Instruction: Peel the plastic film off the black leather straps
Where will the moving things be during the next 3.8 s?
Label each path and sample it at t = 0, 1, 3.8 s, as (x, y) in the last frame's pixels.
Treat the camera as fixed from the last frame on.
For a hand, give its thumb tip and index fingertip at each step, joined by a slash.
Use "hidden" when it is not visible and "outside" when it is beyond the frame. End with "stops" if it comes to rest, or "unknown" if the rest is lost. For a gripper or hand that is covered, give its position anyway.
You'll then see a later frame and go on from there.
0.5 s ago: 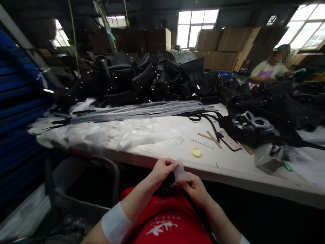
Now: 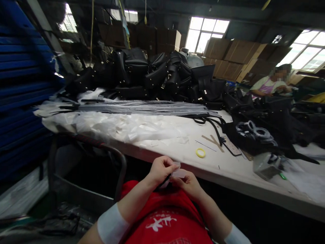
pair of black leather straps: (206, 120) (206, 120) (195, 117)
left hand: (180, 166)/(173, 168) (182, 173)/(179, 173) unknown
right hand: (173, 178)/(171, 182) (175, 176)/(173, 180) (195, 111)/(192, 110)

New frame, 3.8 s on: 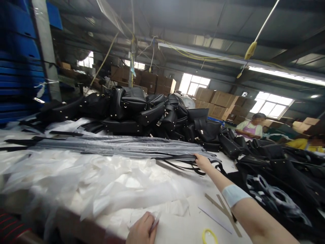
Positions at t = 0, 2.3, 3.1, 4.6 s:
pair of black leather straps: (196, 163) outside outside outside
right hand: (197, 159)/(193, 156) outside outside outside

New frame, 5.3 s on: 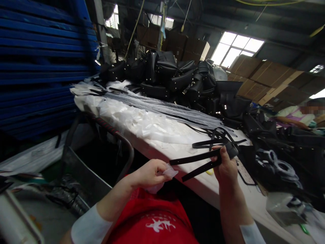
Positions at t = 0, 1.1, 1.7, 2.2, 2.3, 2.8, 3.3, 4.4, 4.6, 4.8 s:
pair of black leather straps: (213, 157) (205, 154) (191, 151) (215, 160) (220, 162) (219, 158) (216, 159) (186, 155) (193, 154) (194, 155)
pair of translucent plastic sleeves: (169, 174) (167, 177) (170, 174) (166, 172) (166, 173) (167, 178) (169, 178) (163, 177) (164, 183) (167, 181)
left hand: (173, 178)/(167, 184) (171, 184)/(166, 188) (176, 178)/(172, 185) (172, 177)/(164, 177) (172, 178)/(165, 178) (172, 183)/(170, 184) (172, 184)/(171, 185) (181, 159)/(180, 167) (185, 163)/(187, 158) (186, 168)/(183, 165)
right hand: (223, 147)/(214, 149) (207, 145)/(200, 148) (182, 155)/(177, 159) (244, 143)/(226, 153) (263, 141)/(241, 151) (261, 140)/(241, 149) (252, 139)/(235, 149) (187, 148)/(182, 153) (197, 143)/(191, 142) (202, 141)/(198, 150)

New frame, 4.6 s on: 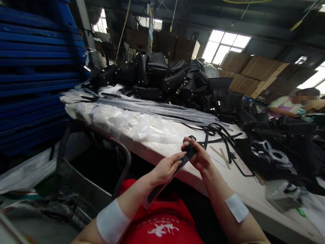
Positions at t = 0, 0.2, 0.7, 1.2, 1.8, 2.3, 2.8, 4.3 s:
pair of black leather straps: (189, 152) (191, 152) (194, 153) (189, 152) (191, 153) (187, 155) (184, 158) (205, 141)
pair of translucent plastic sleeves: (164, 183) (166, 180) (168, 181) (173, 174) (175, 172) (175, 176) (172, 178) (189, 166)
left hand: (182, 161)/(185, 156) (184, 166)/(182, 164) (184, 166)/(180, 175) (185, 161)/(180, 170) (184, 163)/(180, 169) (183, 164)/(180, 169) (181, 165)/(178, 169) (214, 128)/(207, 141)
right hand: (192, 140)/(187, 139) (197, 137)/(194, 147) (196, 138)/(192, 147) (186, 143)/(180, 155) (188, 144)/(182, 155) (183, 148)/(177, 159) (180, 151)/(170, 160) (224, 109)/(206, 116)

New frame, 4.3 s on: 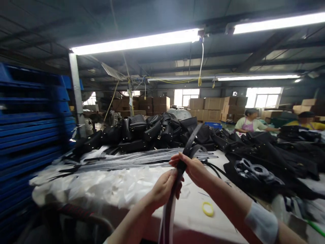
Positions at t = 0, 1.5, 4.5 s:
pair of black leather straps: (177, 182) (161, 189) (156, 153)
pair of translucent plastic sleeves: (169, 213) (170, 198) (159, 153)
left hand: (177, 169)/(181, 181) (176, 134)/(181, 147) (121, 150)/(117, 141)
right hand: (179, 153)/(172, 160) (170, 115)/(170, 119) (215, 129)/(211, 137)

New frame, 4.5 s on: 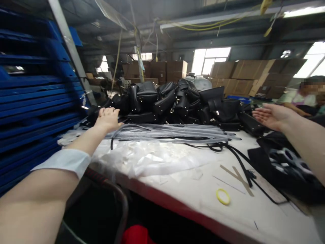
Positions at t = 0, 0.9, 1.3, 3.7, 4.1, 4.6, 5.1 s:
translucent plastic sleeve: (175, 165) (190, 161) (189, 175) (148, 212) (170, 216) (183, 237) (189, 238)
translucent plastic sleeve: hidden hidden hidden hidden hidden (161, 167) (153, 159)
left hand: (126, 123)/(120, 112) (195, 163)/(194, 163) (196, 178)/(193, 178) (110, 162)/(109, 156) (180, 207)/(174, 216) (189, 217)/(185, 211) (154, 157)/(150, 158)

